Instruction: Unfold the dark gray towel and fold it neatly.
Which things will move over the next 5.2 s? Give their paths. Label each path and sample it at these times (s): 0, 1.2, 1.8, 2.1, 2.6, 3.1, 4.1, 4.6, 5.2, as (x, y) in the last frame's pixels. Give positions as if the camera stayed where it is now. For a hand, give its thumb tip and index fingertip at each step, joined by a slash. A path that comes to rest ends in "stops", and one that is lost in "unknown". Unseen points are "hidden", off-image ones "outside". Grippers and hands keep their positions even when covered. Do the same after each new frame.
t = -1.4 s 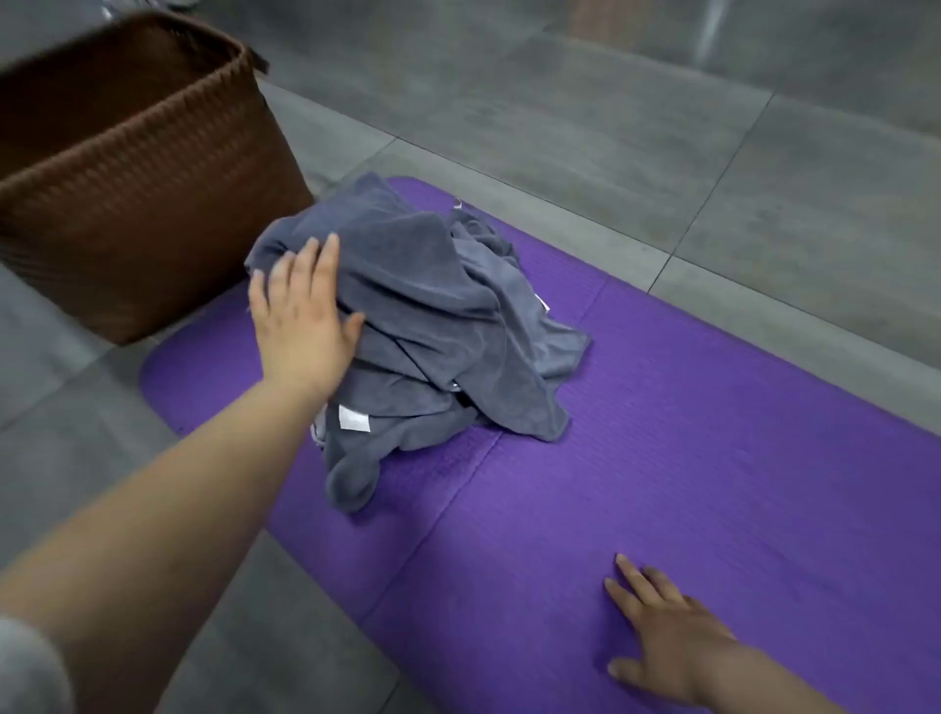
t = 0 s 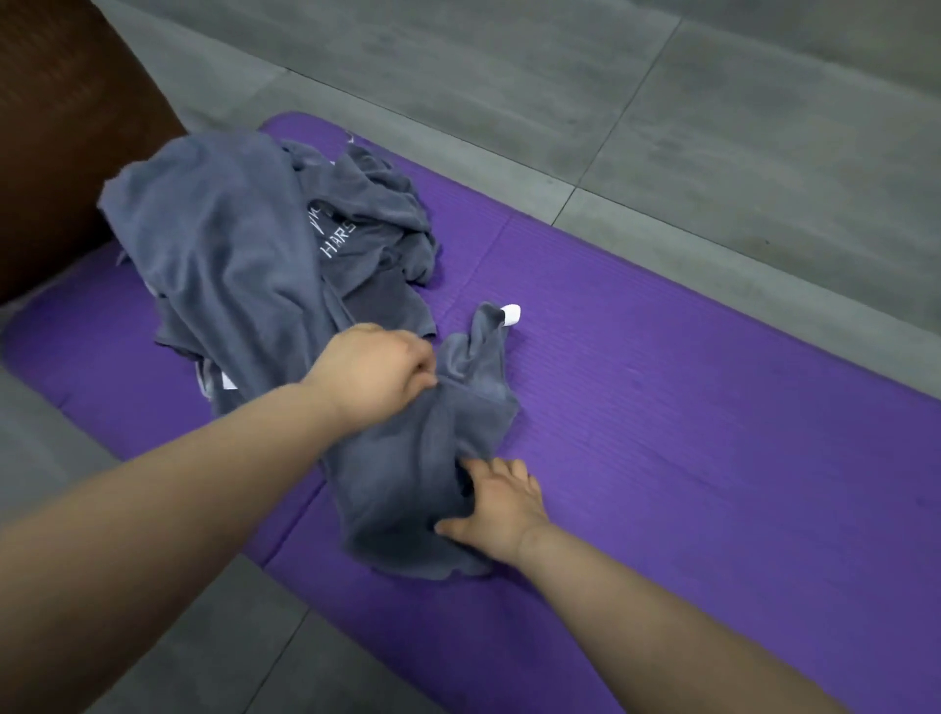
dark gray towel: (346, 368) outside outside outside outside outside (848, 587) (879, 618) (929, 663)

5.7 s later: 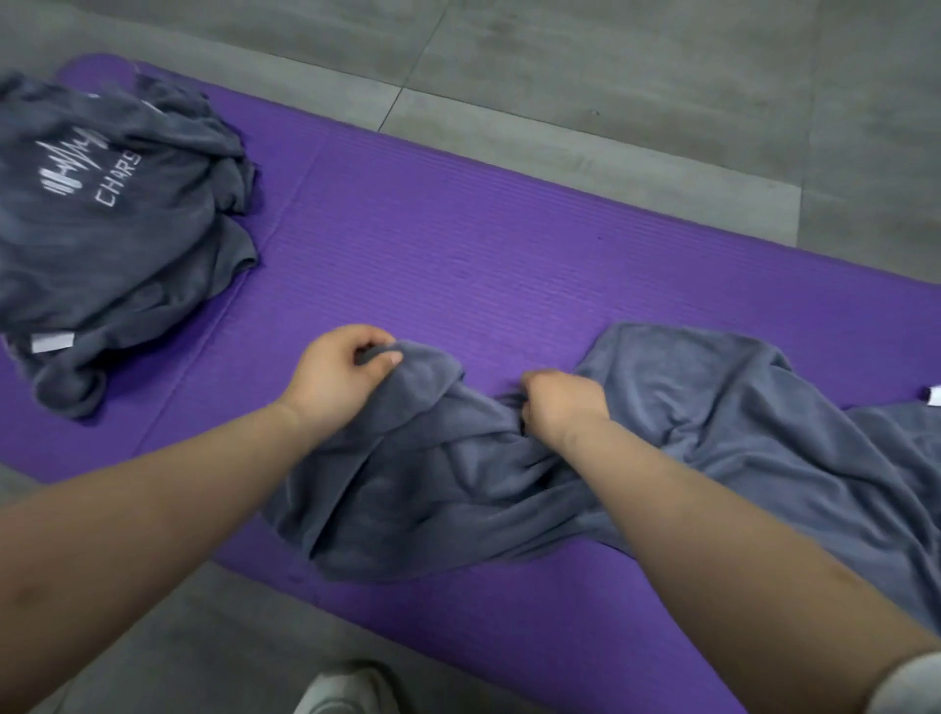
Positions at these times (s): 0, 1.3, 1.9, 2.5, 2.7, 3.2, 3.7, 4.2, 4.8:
dark gray towel: (654, 456) (628, 439) (569, 391) (599, 414) (594, 401) (671, 439) (704, 500) (756, 502) (749, 488)
left hand: (394, 346)/(397, 340) (330, 391)/(315, 392) (312, 500)/(303, 416) (506, 423)/(524, 365) (576, 491)/(620, 450) (641, 503)/(685, 446) (744, 505)/(757, 426) (766, 489)/(755, 407) (765, 464)/(748, 391)
right hand: (532, 389)/(530, 374) (525, 228)/(550, 257) (461, 357)/(471, 302) (795, 477)/(809, 419) outside outside outside outside outside

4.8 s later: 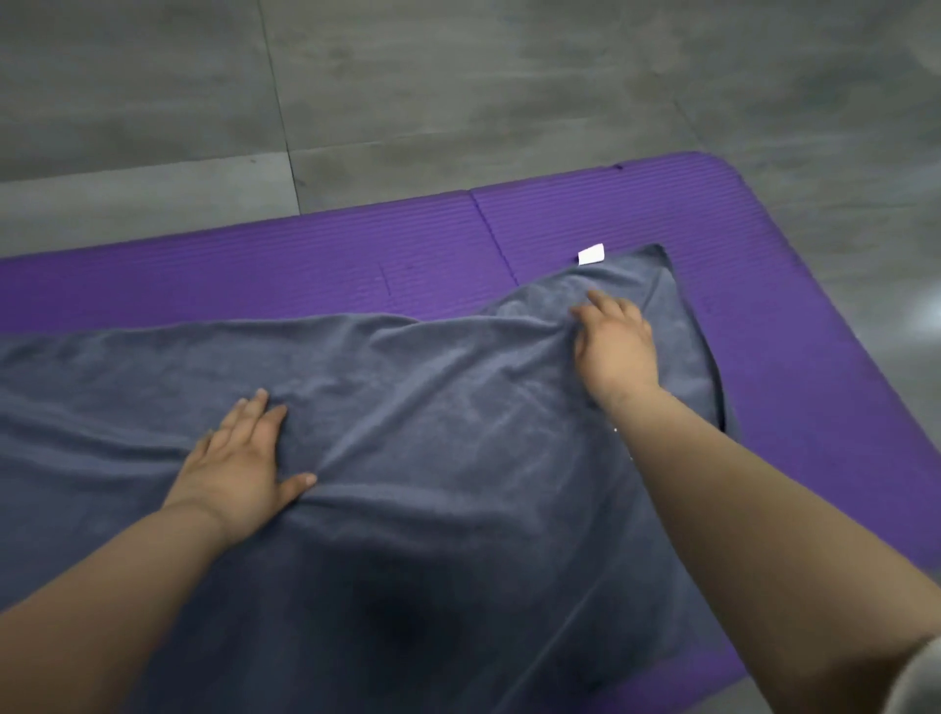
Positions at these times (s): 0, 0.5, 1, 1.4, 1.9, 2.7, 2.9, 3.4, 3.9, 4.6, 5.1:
dark gray towel: (309, 501) (301, 467) (318, 485) (339, 504) (305, 513) (194, 528) (168, 528) outside outside outside (328, 527)
left hand: (323, 460)/(284, 388) (322, 438)/(281, 358) (333, 434)/(306, 366) (423, 583)/(417, 511) (184, 453)/(171, 383) outside outside outside unknown
right hand: (584, 326)/(572, 296) (537, 252)/(534, 242) (688, 474)/(703, 441) (864, 558)/(865, 549) (397, 409)/(417, 335) (52, 503)/(45, 412) (10, 545)/(27, 452) outside outside outside (508, 318)/(482, 288)

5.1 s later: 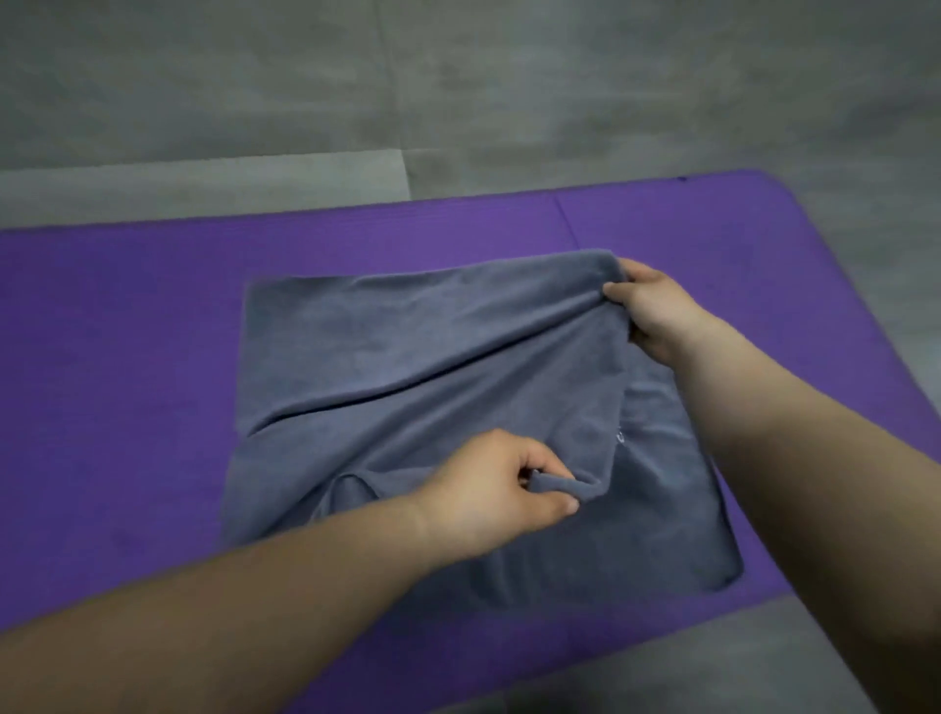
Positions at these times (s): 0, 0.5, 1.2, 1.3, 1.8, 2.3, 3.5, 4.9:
dark gray towel: (463, 427) (482, 431) (476, 431) (477, 426) (496, 438) (499, 435) (500, 413) (478, 419)
left hand: (579, 493)/(580, 486) (535, 609)/(538, 547) (478, 627)/(484, 586) (503, 551)/(509, 543) (414, 380)/(394, 370) (311, 338)/(314, 304) (271, 465)/(259, 488) (380, 386)/(356, 355)
right hand: (601, 289)/(578, 266) (678, 500)/(702, 521) (713, 550)/(724, 550) (715, 554)/(724, 552) (683, 358)/(682, 357) (632, 285)/(619, 277) (481, 397)/(489, 345) (615, 289)/(636, 289)

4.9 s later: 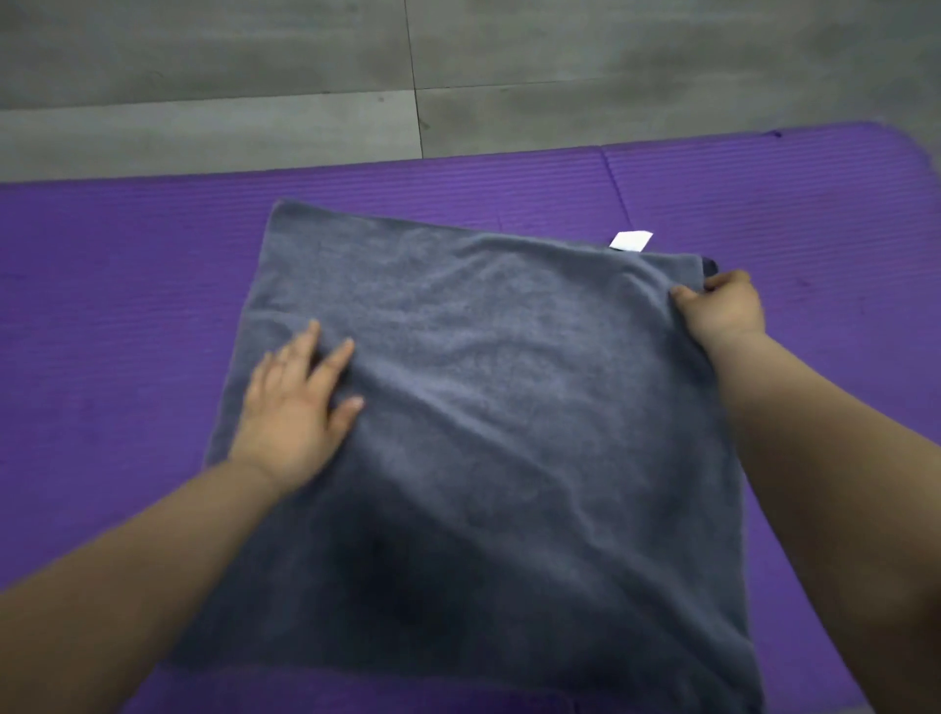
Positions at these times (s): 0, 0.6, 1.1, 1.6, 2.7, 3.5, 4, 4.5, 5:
dark gray towel: (485, 442) (483, 442) (474, 451) (471, 451) (432, 534) (460, 453) (465, 449) (467, 423) (463, 428)
left hand: (362, 402)/(341, 355) (375, 497)/(342, 378) (273, 682)/(313, 599) (225, 575)/(275, 538) (186, 515)/(182, 522) (349, 437)/(329, 358) (281, 359)/(250, 301) (248, 302)/(232, 288) (249, 356)/(204, 319)
right hand: (675, 284)/(703, 284) (711, 318)/(744, 309) (561, 700)/(555, 628) (619, 685)/(590, 621) (726, 621)/(724, 639) (657, 369)/(682, 375) (674, 329)/(679, 329) (700, 348)/(701, 326) (549, 427)/(542, 412)

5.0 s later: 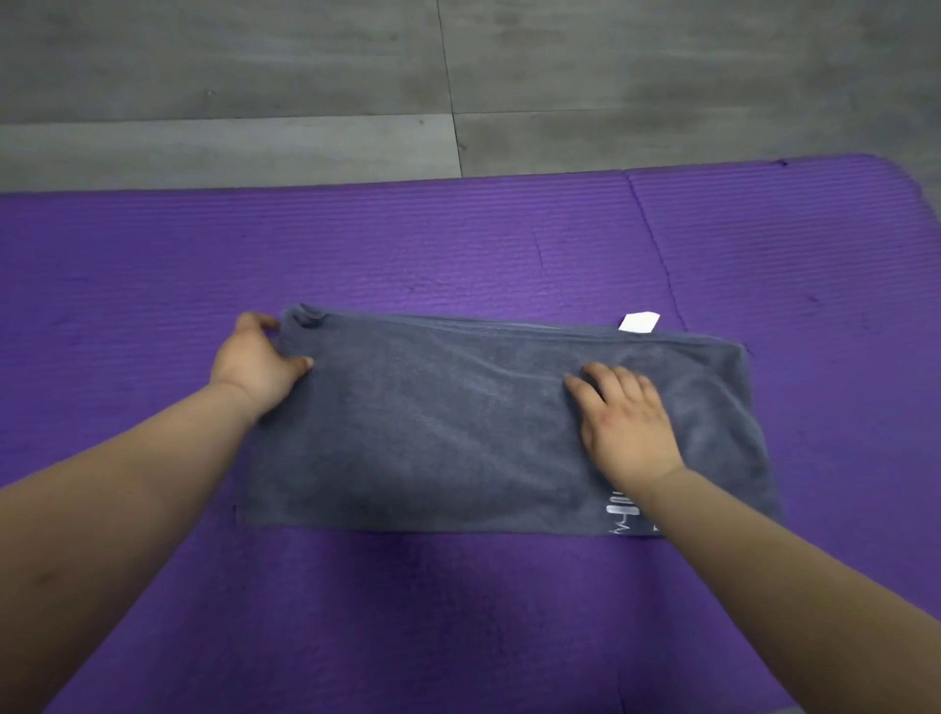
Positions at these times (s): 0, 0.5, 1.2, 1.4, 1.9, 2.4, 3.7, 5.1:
dark gray towel: (507, 427) (371, 460) (326, 470) (274, 486) (254, 503) (397, 449) (351, 482) (330, 507)
left hand: (308, 357)/(264, 323) (125, 449)/(133, 428) (60, 475)/(54, 476) outside (137, 378)/(101, 402) (406, 311)/(412, 325) (158, 690)/(232, 577) (287, 471)/(270, 381)
right hand: (589, 426)/(577, 414) (479, 412)/(439, 358) outside/(136, 641) (90, 702)/(105, 683) (224, 616)/(240, 604) (516, 458)/(519, 458) (394, 657)/(376, 590) (332, 522)/(353, 415)

